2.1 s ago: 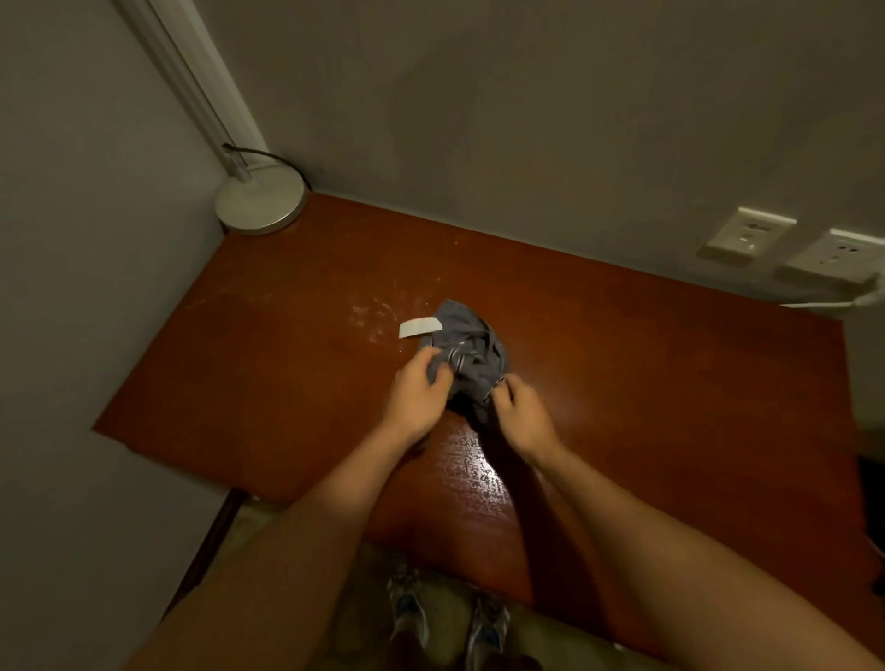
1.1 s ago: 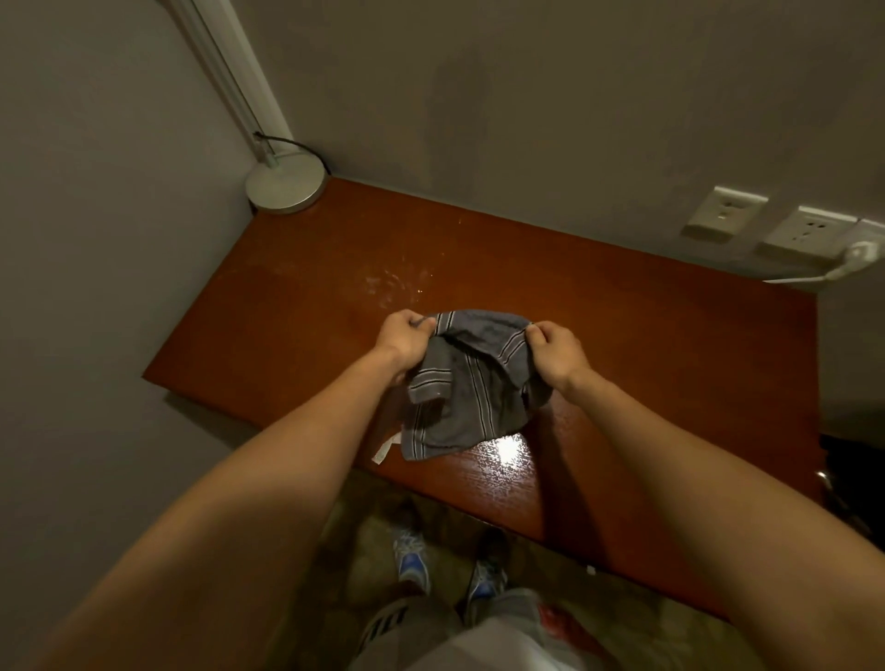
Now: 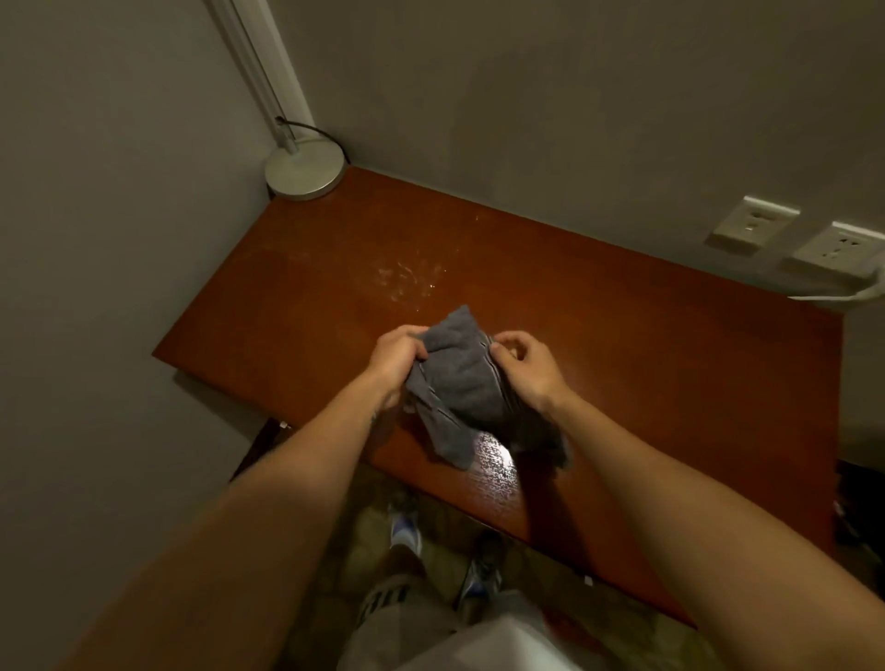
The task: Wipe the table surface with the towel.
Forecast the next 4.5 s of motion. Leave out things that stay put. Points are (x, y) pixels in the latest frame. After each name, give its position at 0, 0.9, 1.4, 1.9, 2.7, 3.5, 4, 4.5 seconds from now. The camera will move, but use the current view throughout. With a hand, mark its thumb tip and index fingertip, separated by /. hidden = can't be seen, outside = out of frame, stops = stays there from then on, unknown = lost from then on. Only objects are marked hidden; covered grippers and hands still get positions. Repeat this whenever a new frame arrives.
gray striped towel: (467, 383) (438, 348) (431, 270) (443, 210) (384, 255) (363, 243) (379, 191) (379, 187)
left hand: (420, 361)/(438, 338) (436, 392)/(422, 328) (425, 304)/(418, 254) (437, 230)/(433, 192) (380, 279)/(369, 235) (367, 259)/(347, 227) (378, 206)/(373, 179) (379, 202)/(372, 176)
right hand: (493, 346)/(491, 343) (417, 392)/(464, 336) (408, 299)/(452, 260) (424, 229)/(461, 201) (368, 284)/(402, 266) (356, 263)/(378, 233) (365, 207)/(390, 185) (367, 210)/(388, 182)

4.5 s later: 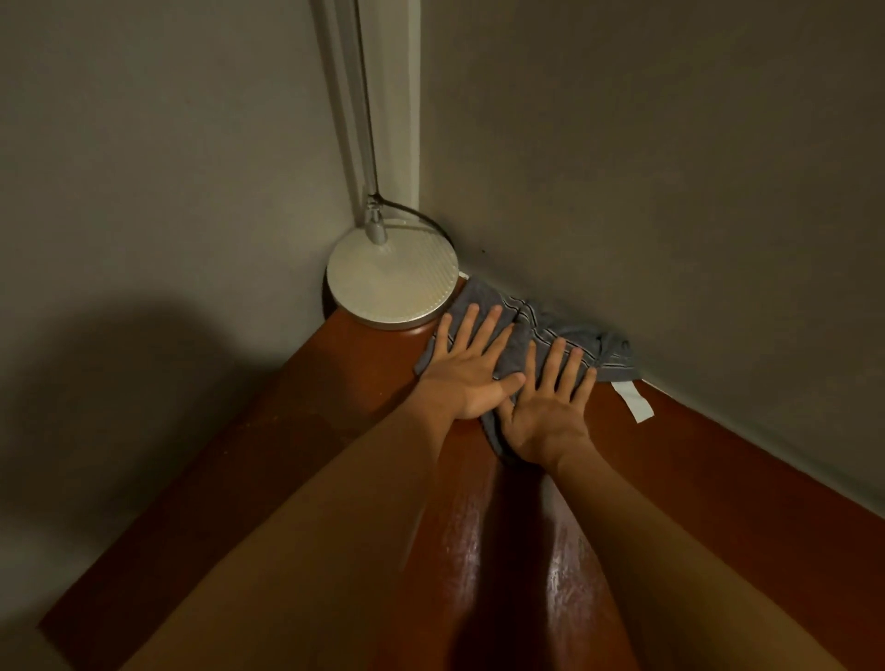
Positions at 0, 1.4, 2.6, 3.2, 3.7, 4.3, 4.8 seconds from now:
gray striped towel: (523, 347) (316, 373) outside outside outside (198, 592) (162, 546)
left hand: (520, 375)/(509, 321) (305, 393)/(292, 345) outside outside outside (197, 652)/(170, 571) (156, 587)/(136, 518)
right hand: (497, 384)/(541, 343) (274, 421)/(321, 361) outside outside outside outside/(221, 587) (124, 636)/(172, 544)

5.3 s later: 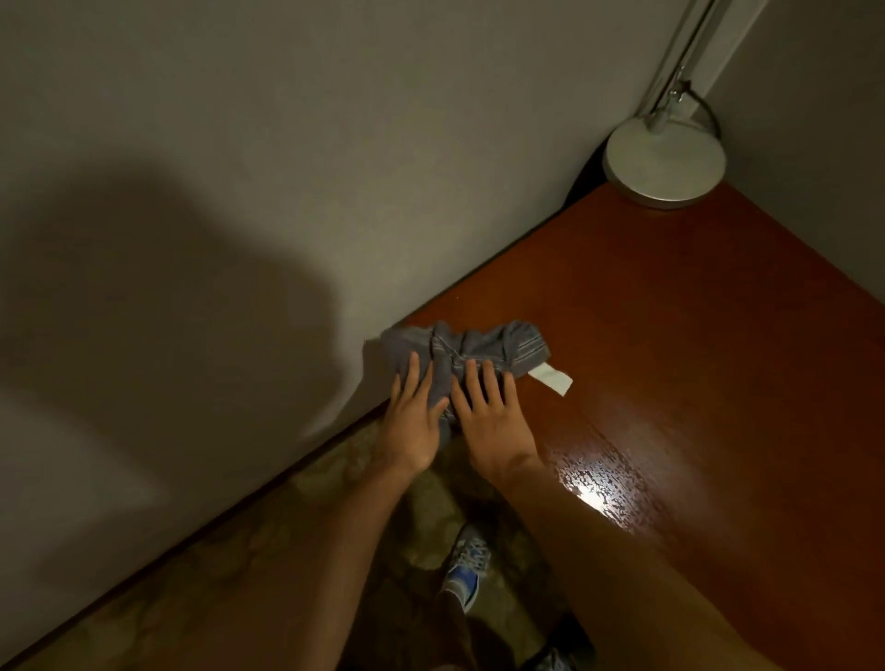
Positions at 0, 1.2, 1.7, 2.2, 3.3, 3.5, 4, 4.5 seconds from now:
gray striped towel: (456, 357) (575, 419) (539, 374) (480, 295) (702, 585) (779, 670) outside outside
left hand: (444, 397)/(432, 360) (571, 471)/(559, 415) (524, 405)/(525, 353) (474, 321)/(464, 279) (672, 626)/(687, 559) outside/(763, 642) outside outside
right hand: (462, 424)/(455, 371) (583, 468)/(590, 414) (547, 410)/(555, 362) (478, 324)/(489, 284) (707, 655)/(721, 589) outside outside outside

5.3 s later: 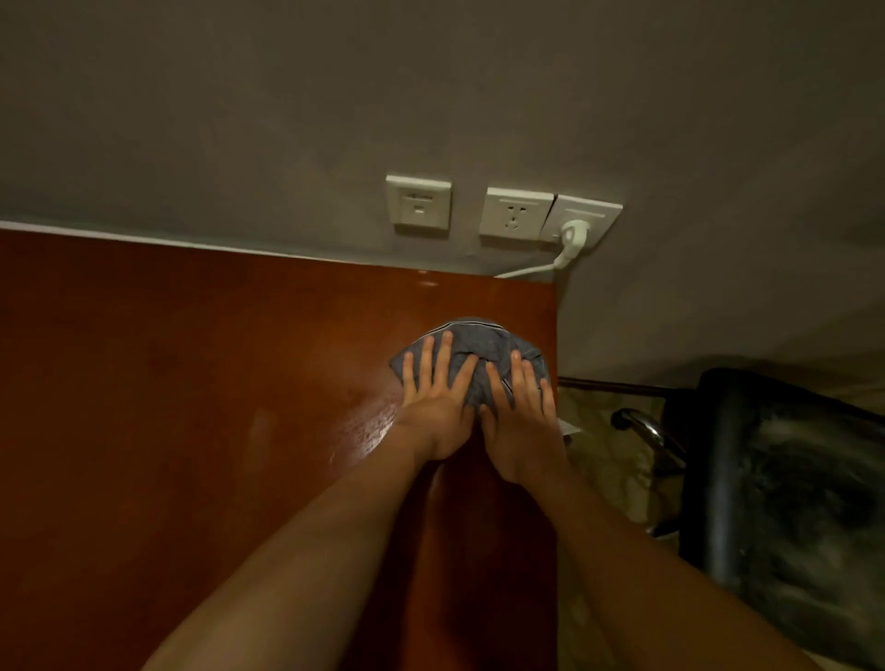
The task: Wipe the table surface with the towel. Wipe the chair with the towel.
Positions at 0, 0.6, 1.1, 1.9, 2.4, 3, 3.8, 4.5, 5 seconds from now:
gray striped towel: (474, 360) (515, 296) (520, 441) outside outside outside outside outside outside
left hand: (475, 403)/(471, 350) (515, 334)/(518, 287) (521, 498)/(513, 438) outside outside outside outside outside outside
right hand: (486, 407)/(497, 366) (521, 339)/(537, 304) (532, 494)/(541, 451) outside outside outside outside outside outside

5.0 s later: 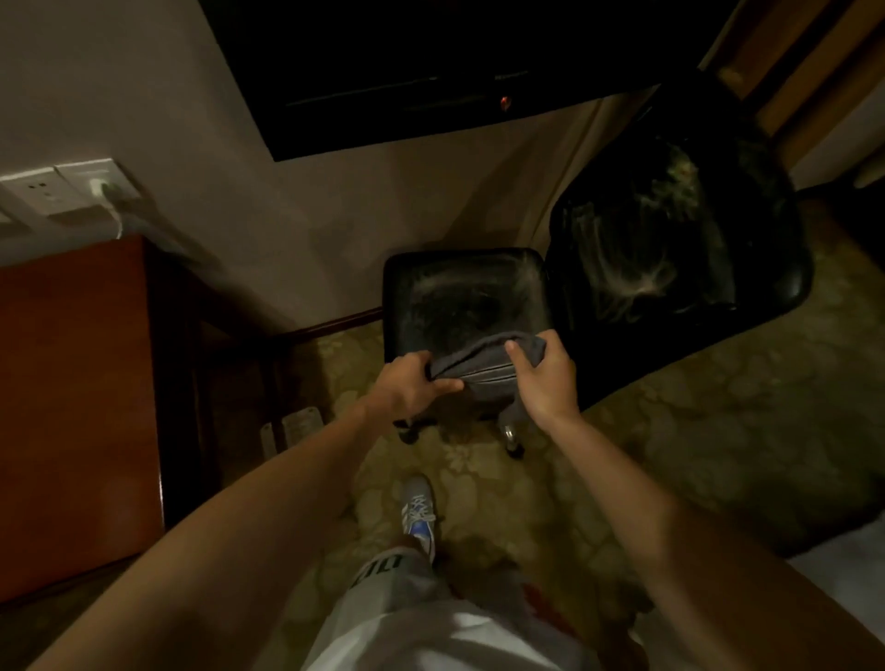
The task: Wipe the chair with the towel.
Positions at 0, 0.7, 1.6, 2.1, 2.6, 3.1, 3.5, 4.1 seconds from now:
gray striped towel: (484, 368) (489, 358) (463, 371) (460, 378) (457, 375) (459, 379) (457, 387) (458, 425)
black office chair: (519, 304) (519, 304) (519, 304) (491, 326) (486, 323) (487, 329) (488, 331) (479, 359)
left hand: (463, 384)/(442, 375) (458, 336)/(456, 345) (449, 394)/(452, 377) (430, 364)/(405, 362) (427, 357)/(382, 365) (417, 365)/(408, 378) (421, 375)/(420, 384) (415, 418)/(415, 427)
right hand: (512, 344)/(526, 359) (517, 328)/(531, 339) (468, 390)/(470, 362) (447, 380)/(452, 348) (438, 377)/(446, 346) (440, 382)/(447, 349) (438, 389)/(447, 358) (438, 432)/(442, 397)

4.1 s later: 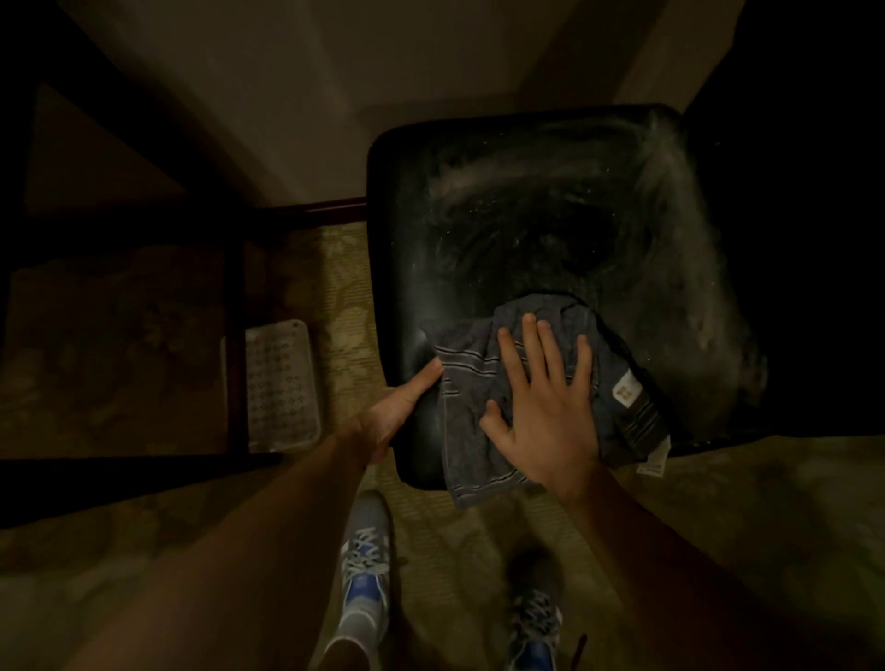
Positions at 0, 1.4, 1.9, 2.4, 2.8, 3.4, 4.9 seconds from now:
gray striped towel: (535, 394) (446, 652) outside outside outside (443, 563) (390, 450)
black office chair: (588, 277) (489, 470) (456, 531) (436, 555) stops
left hand: (448, 364)/(444, 381) (344, 640)/(361, 599) outside outside/(301, 647) outside/(292, 613) (364, 659)/(346, 585) (322, 529)/(306, 500)
right hand: (491, 402)/(511, 333) (392, 662)/(402, 563) outside/(356, 657) outside/(365, 644) (402, 648)/(421, 581) (409, 546)/(429, 492) (361, 437)/(379, 390)

